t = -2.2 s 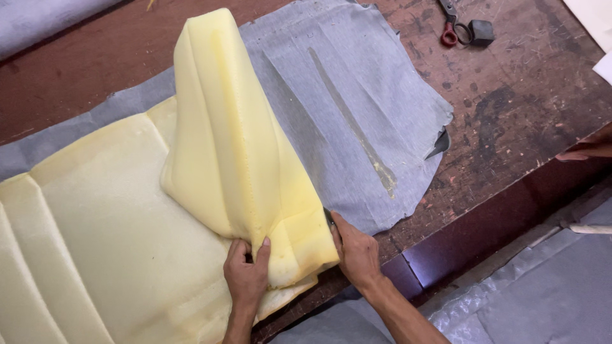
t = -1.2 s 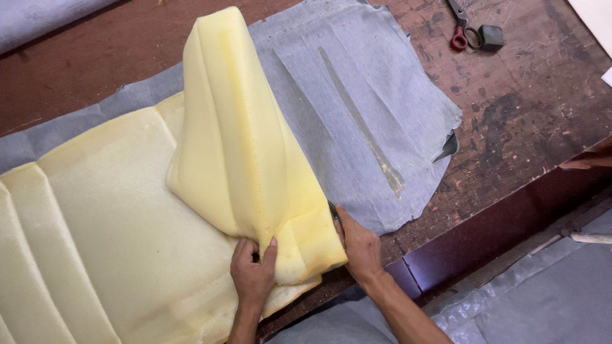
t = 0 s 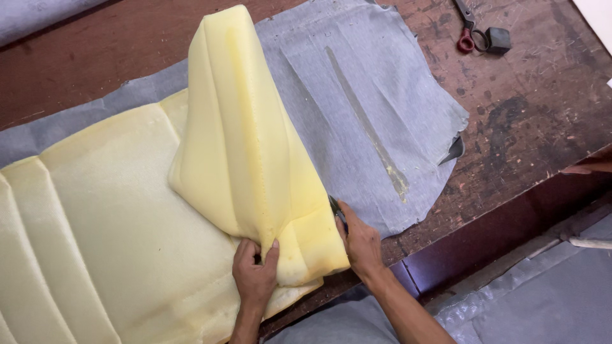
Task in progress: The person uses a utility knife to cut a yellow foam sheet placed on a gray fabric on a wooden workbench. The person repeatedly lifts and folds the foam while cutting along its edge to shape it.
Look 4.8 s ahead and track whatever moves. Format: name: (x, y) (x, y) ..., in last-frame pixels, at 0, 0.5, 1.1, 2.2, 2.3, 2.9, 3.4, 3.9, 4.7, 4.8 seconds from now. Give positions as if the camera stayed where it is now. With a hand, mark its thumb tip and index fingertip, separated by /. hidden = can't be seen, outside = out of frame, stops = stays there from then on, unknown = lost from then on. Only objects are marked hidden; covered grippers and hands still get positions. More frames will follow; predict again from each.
yellow quilted foam sheet: (208, 179) (209, 180) (207, 181) (206, 182) (206, 182) (207, 184) (207, 184) (208, 184) (199, 188) (199, 190)
small dark blue thread snips: (338, 210) (331, 199) (331, 199) (335, 199) (335, 198) (332, 196) (324, 182) (318, 170) (310, 153) (307, 150)
left hand: (275, 243)/(262, 260) (275, 245)/(264, 262) (273, 245)/(263, 262) (268, 245)/(257, 262) (268, 245)/(257, 262) (268, 245)/(262, 261) (270, 247)/(262, 262) (271, 250)/(263, 267) (272, 259)/(264, 275) (270, 261)/(263, 278)
right hand: (335, 218)/(340, 200) (328, 207)/(334, 189) (331, 209)/(336, 191) (334, 204)/(338, 187) (334, 204)/(338, 187) (330, 204)/(335, 186) (321, 190)/(327, 173) (319, 178)/(323, 162) (310, 161)/(313, 144) (306, 156)/(309, 139)

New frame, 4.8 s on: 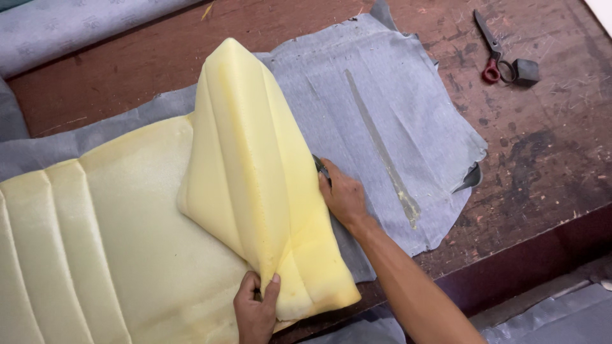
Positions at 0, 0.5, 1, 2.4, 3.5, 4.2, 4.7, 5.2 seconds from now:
yellow quilted foam sheet: (214, 199) (211, 196) (211, 193) (197, 190) (187, 183) (186, 184) stops
small dark blue thread snips: (322, 169) (331, 184) (320, 189) (310, 160) (302, 130) (301, 124) (292, 100) (301, 115)
left hand: (276, 276)/(267, 293) (274, 277)/(249, 269) (314, 180)/(303, 149) (283, 197)/(273, 172) (280, 198)/(269, 174) (278, 200)/(267, 177) (275, 205)/(264, 182) (272, 207)/(261, 183)
right hand: (321, 175)/(325, 159) (326, 189)/(334, 172) (317, 192)/(322, 175) (309, 167)/(314, 153) (300, 135)/(304, 122) (298, 129)/(302, 117) (289, 104)/(292, 92) (299, 119)/(302, 108)

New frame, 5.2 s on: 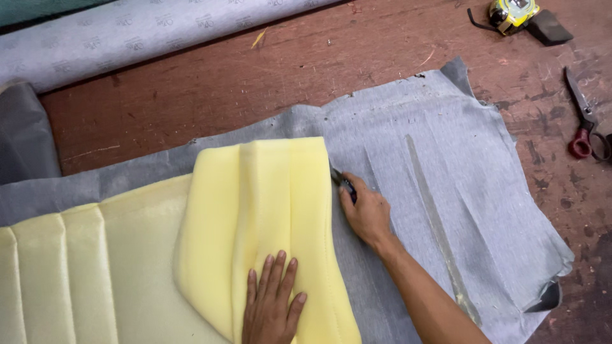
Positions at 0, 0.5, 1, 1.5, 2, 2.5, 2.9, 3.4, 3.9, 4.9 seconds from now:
yellow quilted foam sheet: (203, 258) (203, 257) (202, 256) (200, 256) (186, 264) (179, 291) (189, 303) (169, 342) (221, 318) (241, 309)
small dark blue thread snips: (344, 183) (345, 171) (345, 167) (340, 153) (371, 117) (378, 315) (377, 333) (391, 325) (419, 321) outside
left hand: (301, 293)/(291, 261) (300, 294)/(290, 261) (300, 293)/(290, 261) (299, 296)/(289, 264) (271, 309)/(257, 279) (272, 336)/(256, 301) outside outside (367, 330)/(384, 315) outside
right hand: (342, 189)/(345, 173) (343, 178)/(347, 161) (340, 172)/(345, 154) (337, 158)/(341, 143) (359, 124)/(372, 108) (368, 317)/(378, 296) (371, 338)/(377, 314) (389, 338)/(385, 317) (421, 330)/(408, 321) outside

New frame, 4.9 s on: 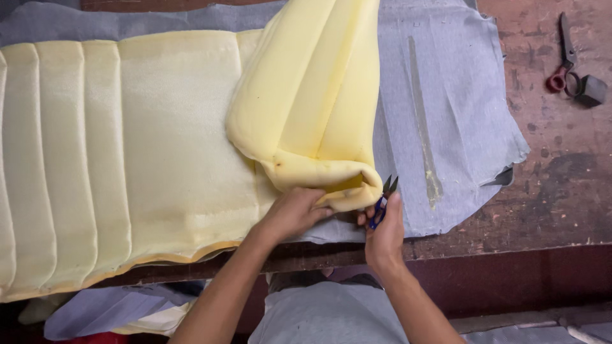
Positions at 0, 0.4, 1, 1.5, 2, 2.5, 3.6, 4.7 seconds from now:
yellow quilted foam sheet: (244, 124) (247, 128) (230, 136) (226, 134) (227, 132) (232, 134) (235, 134) (195, 134)
small dark blue thread snips: (382, 203) (363, 247) (327, 249) (301, 264) (281, 280) (274, 270) (369, 261) (306, 215)
left hand: (331, 214)/(326, 202) (336, 222)/(337, 204) (295, 243)/(291, 236) (289, 237)/(288, 234) (258, 256)/(253, 247) (268, 239)/(266, 241) (271, 257)/(281, 233) (285, 304)/(295, 276)
right hand: (393, 195)/(376, 199) (353, 248)/(354, 234) (318, 245)/(318, 237) (304, 273)/(298, 247) (286, 284)/(279, 260) (279, 270)/(271, 243) (355, 246)/(353, 241) (296, 209)/(293, 199)

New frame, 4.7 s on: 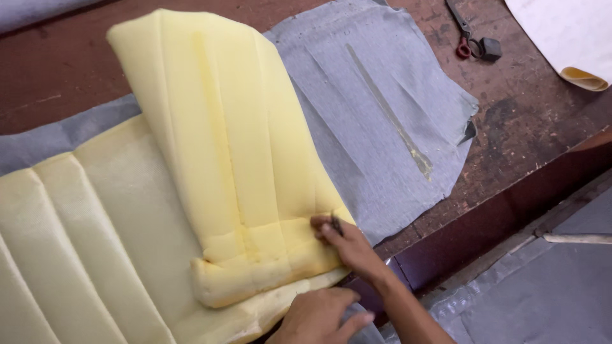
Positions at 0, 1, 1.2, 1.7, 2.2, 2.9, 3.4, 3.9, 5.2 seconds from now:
small dark blue thread snips: (336, 226) (343, 249) (384, 231) (372, 241) (363, 235) (360, 234) (362, 236) (360, 235) (354, 224)
left hand: (361, 312)/(352, 285) (345, 196)/(345, 166) (318, 205)/(310, 175) (309, 224)/(303, 190) (308, 223)/(303, 191) (308, 222)/(302, 191) (307, 224)/(302, 193) (306, 238)/(318, 226) (306, 238)/(316, 222)
right hand: (326, 224)/(315, 218) (347, 255)/(344, 228) (369, 234)/(368, 224) (371, 252)/(375, 231) (365, 247)/(368, 224) (362, 246)/(363, 227) (363, 246)/(364, 228) (366, 246)/(365, 225) (351, 231)/(355, 214)

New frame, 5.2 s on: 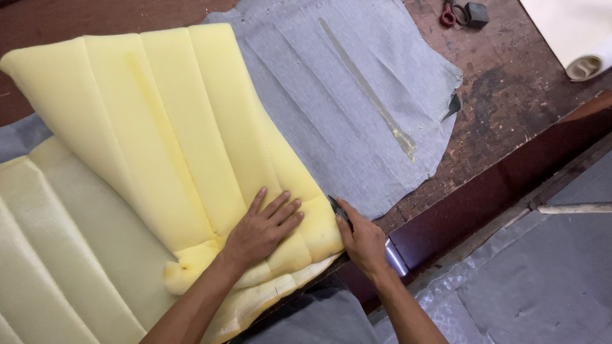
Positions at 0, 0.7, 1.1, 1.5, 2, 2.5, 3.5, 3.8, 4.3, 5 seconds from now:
small dark blue thread snips: (339, 211) (337, 214) (336, 214) (331, 214) (331, 212) (330, 211) (326, 203) (327, 205) (322, 195) (312, 180)
left hand: (290, 229)/(299, 212) (318, 232)/(322, 221) (315, 228)/(322, 219) (314, 228)/(321, 220) (315, 227)/(322, 219) (315, 227)/(321, 219) (313, 226)/(319, 218) (315, 227)/(316, 222) stops
right hand: (337, 219)/(340, 200) (337, 223)/(338, 203) (336, 222)/(338, 205) (333, 222)/(335, 208) (330, 220)/(334, 205) (330, 221)/(334, 205) (325, 212)/(329, 197) (328, 215)/(332, 199) (322, 204)/(326, 187) (311, 189)/(316, 171)

